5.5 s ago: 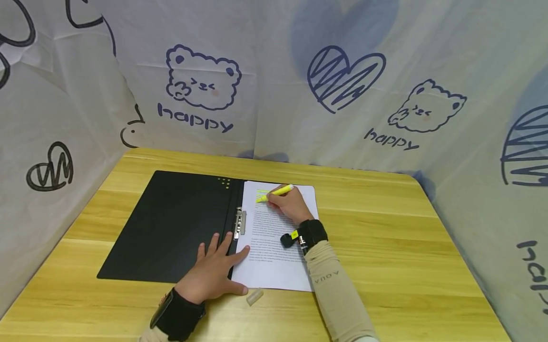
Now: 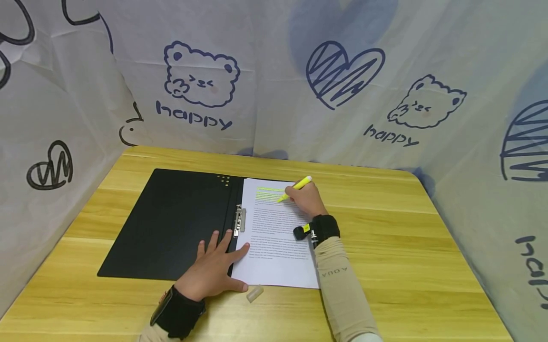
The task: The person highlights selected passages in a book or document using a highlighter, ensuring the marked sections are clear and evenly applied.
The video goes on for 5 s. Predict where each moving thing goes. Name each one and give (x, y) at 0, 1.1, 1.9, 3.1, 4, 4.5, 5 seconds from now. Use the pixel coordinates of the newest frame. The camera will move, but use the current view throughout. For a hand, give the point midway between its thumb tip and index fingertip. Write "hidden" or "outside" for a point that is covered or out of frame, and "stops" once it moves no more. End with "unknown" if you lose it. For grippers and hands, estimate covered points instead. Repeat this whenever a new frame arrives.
yellow highlighter: (295, 189) (299, 189) (301, 188) (308, 188) (310, 189) (312, 188) (315, 189)
right hand: (287, 190) (291, 191) (293, 191) (298, 191) (301, 190) (303, 190) (307, 190)

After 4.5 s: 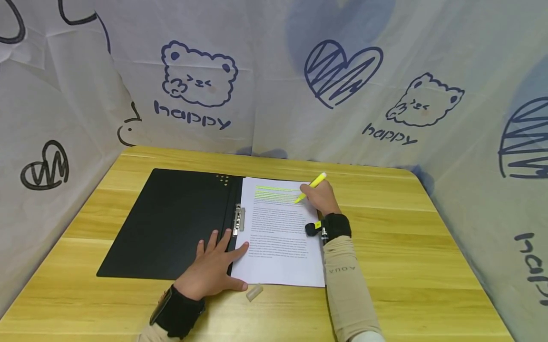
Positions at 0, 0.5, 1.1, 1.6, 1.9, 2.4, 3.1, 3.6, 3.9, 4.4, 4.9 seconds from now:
yellow highlighter: (311, 187) (314, 188) (310, 184) (276, 190) (274, 192) (274, 192) (276, 192) (278, 191) (280, 190) (282, 190) (286, 190)
right hand: (302, 189) (306, 189) (301, 185) (268, 190) (266, 192) (265, 193) (268, 193) (269, 192) (271, 193) (275, 193) (278, 193)

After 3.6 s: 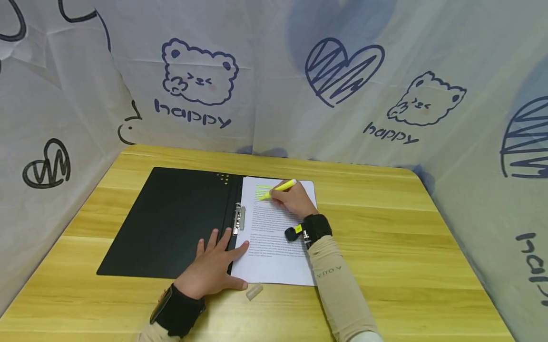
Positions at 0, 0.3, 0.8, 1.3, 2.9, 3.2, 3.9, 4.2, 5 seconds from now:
yellow highlighter: (278, 190) (280, 189) (283, 189) (286, 189) (298, 188) (301, 188) (303, 188) stops
right hand: (270, 191) (272, 191) (275, 192) (278, 192) (290, 191) (292, 191) (295, 190) stops

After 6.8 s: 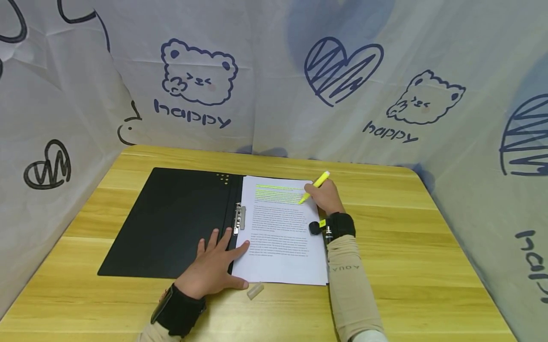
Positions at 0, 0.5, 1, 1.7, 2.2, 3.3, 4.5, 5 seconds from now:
yellow highlighter: (315, 187) (320, 187) (310, 184) (273, 190) (274, 192) (285, 189) (300, 189) (307, 190)
right hand: (306, 188) (311, 187) (301, 185) (265, 190) (265, 193) (276, 192) (292, 192) (299, 193)

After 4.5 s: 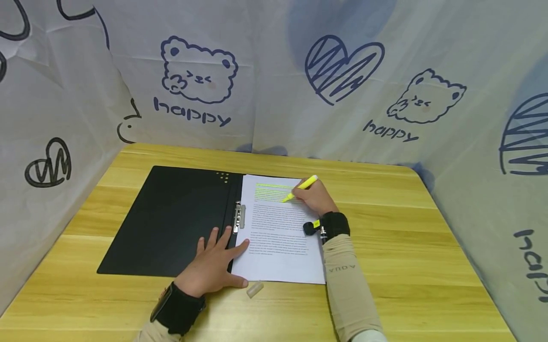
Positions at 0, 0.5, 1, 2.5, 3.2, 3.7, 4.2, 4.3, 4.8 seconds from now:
yellow highlighter: (301, 188) (307, 189) (315, 189) (331, 208) (311, 215) (289, 233) (284, 231) (281, 233) (277, 252)
clear highlighter cap: (254, 289) (254, 289) (254, 289) (254, 289) (259, 285) (253, 241) (251, 239) (252, 241) (258, 256)
right hand: (292, 191) (299, 191) (306, 191) (321, 205) (304, 211) (289, 224) (285, 224) (282, 227) (275, 246)

